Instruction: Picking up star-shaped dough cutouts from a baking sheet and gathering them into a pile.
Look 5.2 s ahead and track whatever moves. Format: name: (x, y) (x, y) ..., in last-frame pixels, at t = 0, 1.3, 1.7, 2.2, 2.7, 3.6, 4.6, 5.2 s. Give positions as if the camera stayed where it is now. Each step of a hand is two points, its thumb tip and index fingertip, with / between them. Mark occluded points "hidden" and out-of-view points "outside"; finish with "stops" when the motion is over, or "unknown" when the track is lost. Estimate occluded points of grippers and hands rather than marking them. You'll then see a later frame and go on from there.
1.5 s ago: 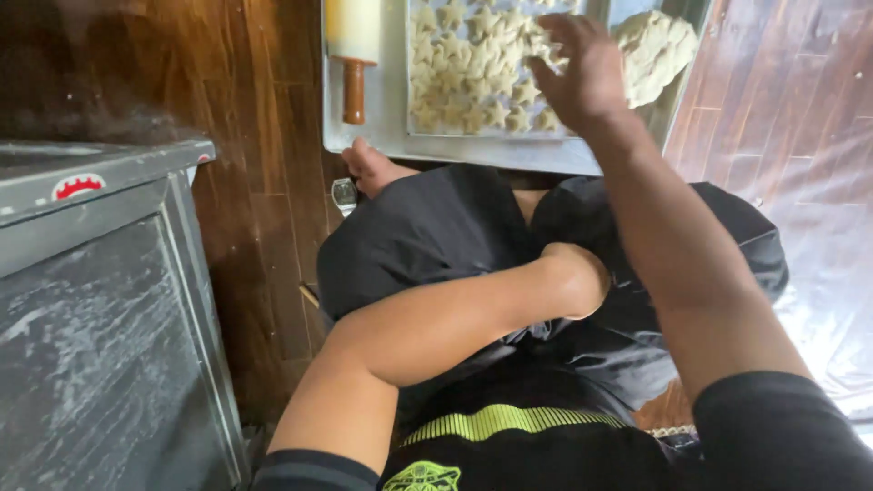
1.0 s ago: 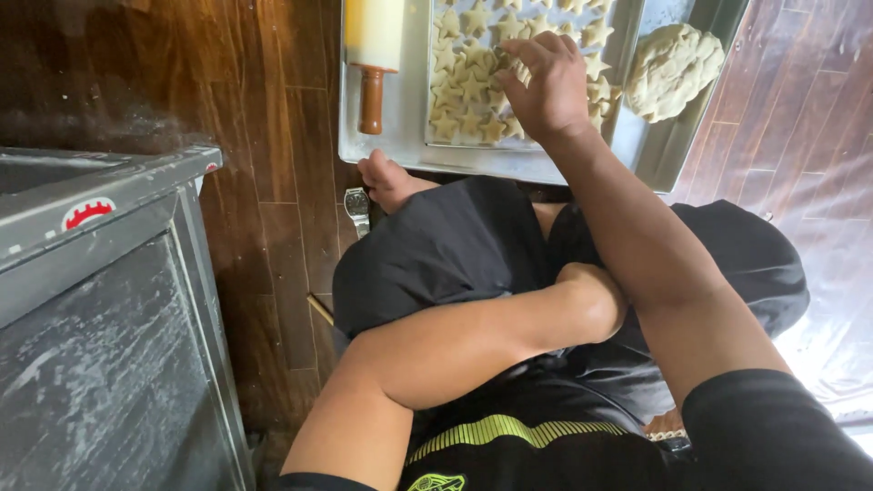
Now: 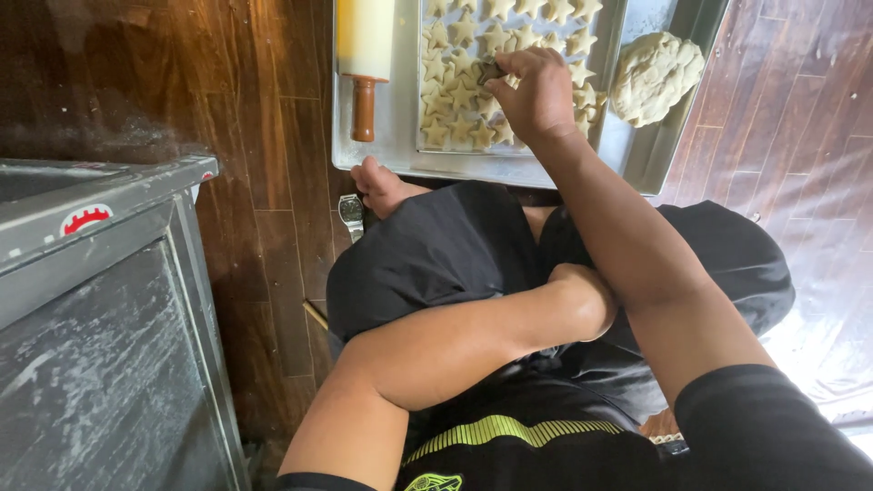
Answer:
right hand: (495, 83)/(499, 59) (499, 85)/(499, 69) (520, 33)/(521, 14) (517, 53)/(516, 50) (505, 58)/(502, 51) (513, 73)/(513, 67) (515, 70)/(508, 59) (532, 60)/(530, 54)

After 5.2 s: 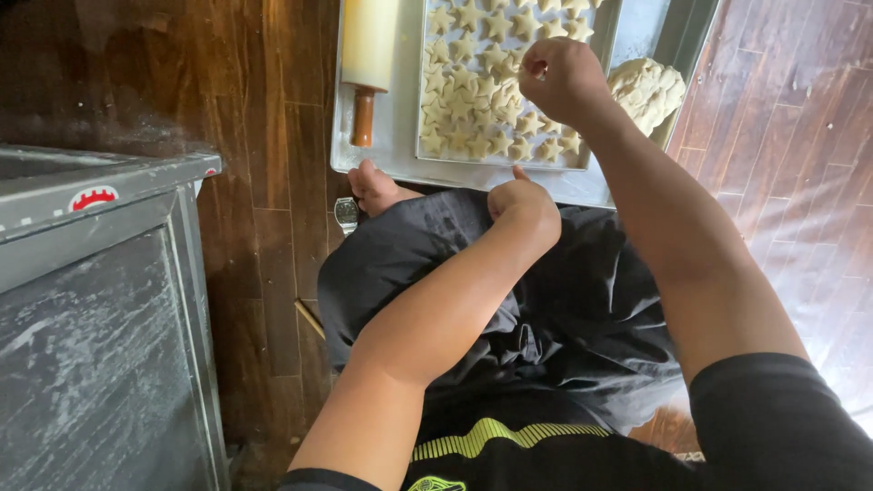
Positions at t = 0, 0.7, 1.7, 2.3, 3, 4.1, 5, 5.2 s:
small metal star cutter: hidden hidden (496, 68) hidden hidden (562, 88) (584, 60) (579, 59)
left hand: (530, 223)/(516, 168) (529, 216)/(521, 172) (544, 214)/(522, 170) (547, 207)/(527, 170) (547, 209)/(534, 168) (558, 106)/(552, 109) (570, 82)/(565, 58) (569, 80)/(559, 69)
right hand: (531, 76)/(530, 71) (522, 80)/(507, 78) (515, 77)/(519, 73) (527, 71)/(531, 73) (525, 73)/(524, 69) (575, 102)/(582, 67) (599, 125)/(600, 123) (587, 116)/(607, 105)

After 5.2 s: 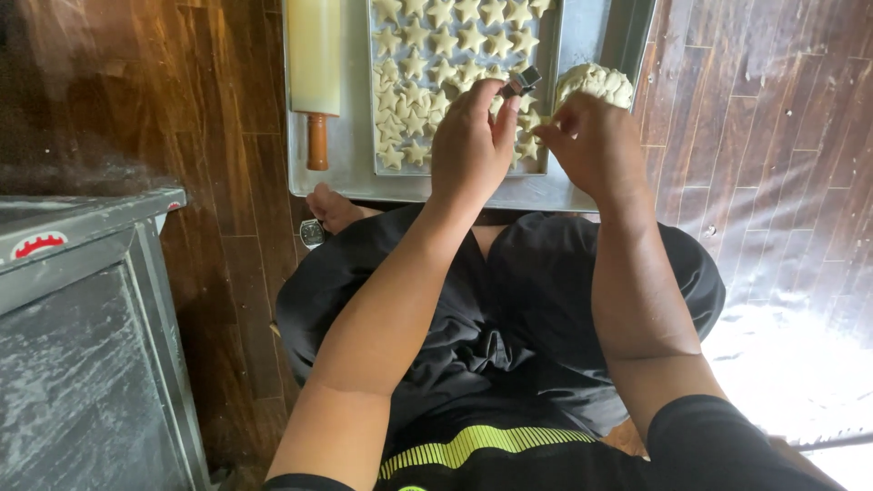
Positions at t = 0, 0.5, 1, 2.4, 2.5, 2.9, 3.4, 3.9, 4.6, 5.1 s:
small metal star cutter: (521, 82) (510, 87) (457, 86) (444, 77) (444, 77) (445, 80) (444, 80) (443, 78) (454, 83) (462, 87)
left hand: (513, 103)/(504, 92) (545, 143)/(524, 115) (617, 215)/(618, 180) (617, 215)/(613, 188) (616, 215)/(614, 188) (614, 214)/(613, 193) (611, 211)/(613, 187) stops
right hand: (540, 133)/(558, 122) (508, 109)/(510, 71) (462, 86)/(451, 61) (463, 87)/(454, 62) (463, 85)/(455, 63) (461, 81)/(453, 64) (459, 84)/(451, 64) (464, 79)/(455, 68) (494, 72)/(501, 80) (478, 91)/(477, 86)

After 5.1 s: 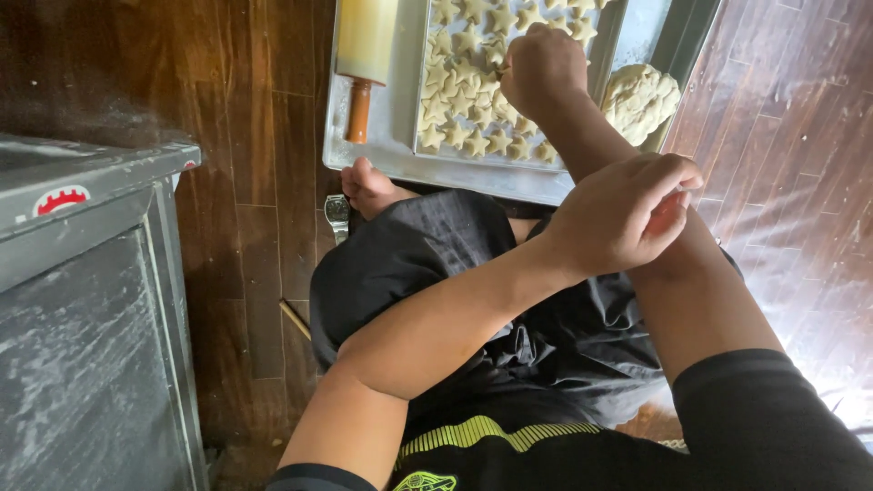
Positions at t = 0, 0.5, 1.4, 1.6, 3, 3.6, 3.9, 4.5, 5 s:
left hand: (677, 205)/(690, 184) (618, 208)/(603, 192) (578, 253)/(573, 256) (579, 253)/(575, 256) (569, 241)/(562, 241) (530, 220)/(531, 170) (526, 220)/(528, 176) (532, 205)/(523, 204) (467, 63)/(459, 63)
right hand: (518, 73)/(518, 68) (540, 75)/(542, 69) (544, 65)/(542, 64) (541, 66)/(536, 50) (532, 78)/(528, 78) (529, 90)/(515, 67) (527, 69)/(535, 83) (541, 121)/(534, 105) (599, 36)/(602, 40)

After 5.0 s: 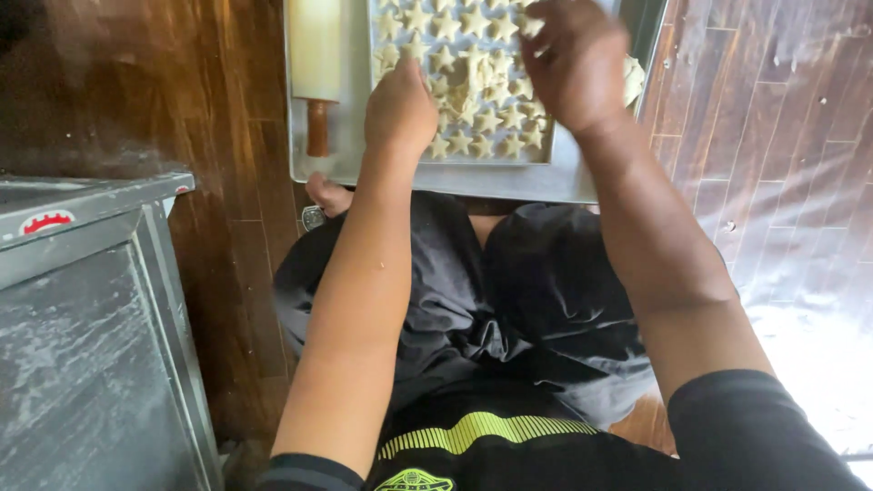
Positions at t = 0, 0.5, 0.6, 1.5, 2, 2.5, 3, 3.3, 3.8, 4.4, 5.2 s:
small metal star cutter: hidden hidden hidden hidden hidden (522, 44) (487, 87) (483, 95) (476, 104) (458, 52) (466, 44)
left hand: (422, 81)/(417, 82) (455, 81)/(445, 70) (453, 80)/(445, 70) (459, 69)/(456, 70) (455, 76)/(453, 73) (462, 74)/(449, 69) (458, 77)/(448, 70) (456, 77)/(451, 76) stops
right hand: (531, 37)/(533, 40) (507, 102)/(502, 84) (504, 97)/(501, 82) (475, 49)/(466, 42) (468, 50)/(462, 53) (521, 27)/(513, 23) (508, 99)/(503, 83) (506, 102)/(504, 91) (480, 111)/(481, 92) (483, 53)/(466, 37) (485, 49)/(476, 30)

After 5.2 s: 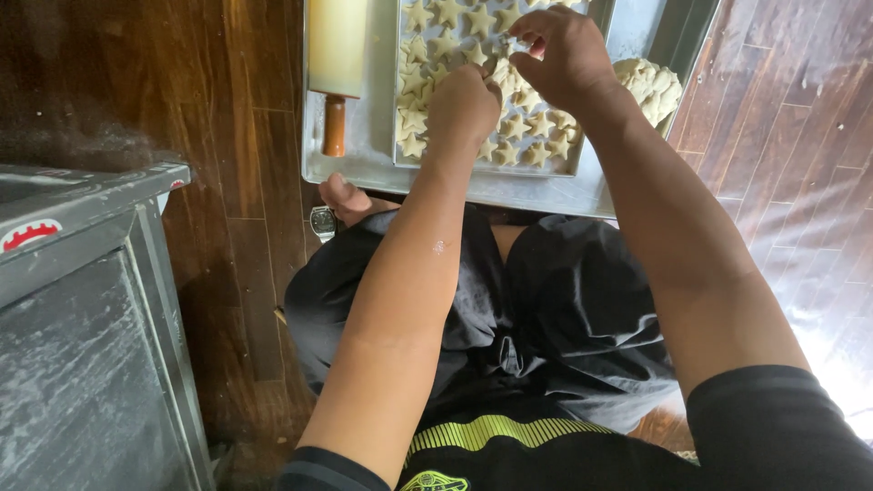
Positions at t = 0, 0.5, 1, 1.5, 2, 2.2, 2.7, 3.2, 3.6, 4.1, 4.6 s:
small metal star cutter: (505, 49) (499, 58) (492, 64) (491, 57) (503, 55) (538, 12) (579, 39) (576, 47) (575, 60) hidden hidden
left hand: (490, 88)/(483, 81) (491, 85)/(481, 82) (487, 86)/(489, 81) (489, 85)/(483, 81) (492, 83)/(488, 80) (492, 83)/(488, 78) (491, 89)/(489, 84) (487, 78)/(482, 76) (484, 76)/(472, 76) (488, 76)/(481, 80) (484, 65)/(481, 70)
right hand: (525, 56)/(517, 35) (517, 64)/(511, 47) (509, 62)/(505, 67) (505, 61)/(499, 43) (512, 61)/(504, 38) (534, 30)/(536, 17) (599, 37)/(585, 23) (595, 22)/(579, 19) (576, 41)/(584, 25) (517, 76)/(521, 72) (518, 77)/(516, 67)

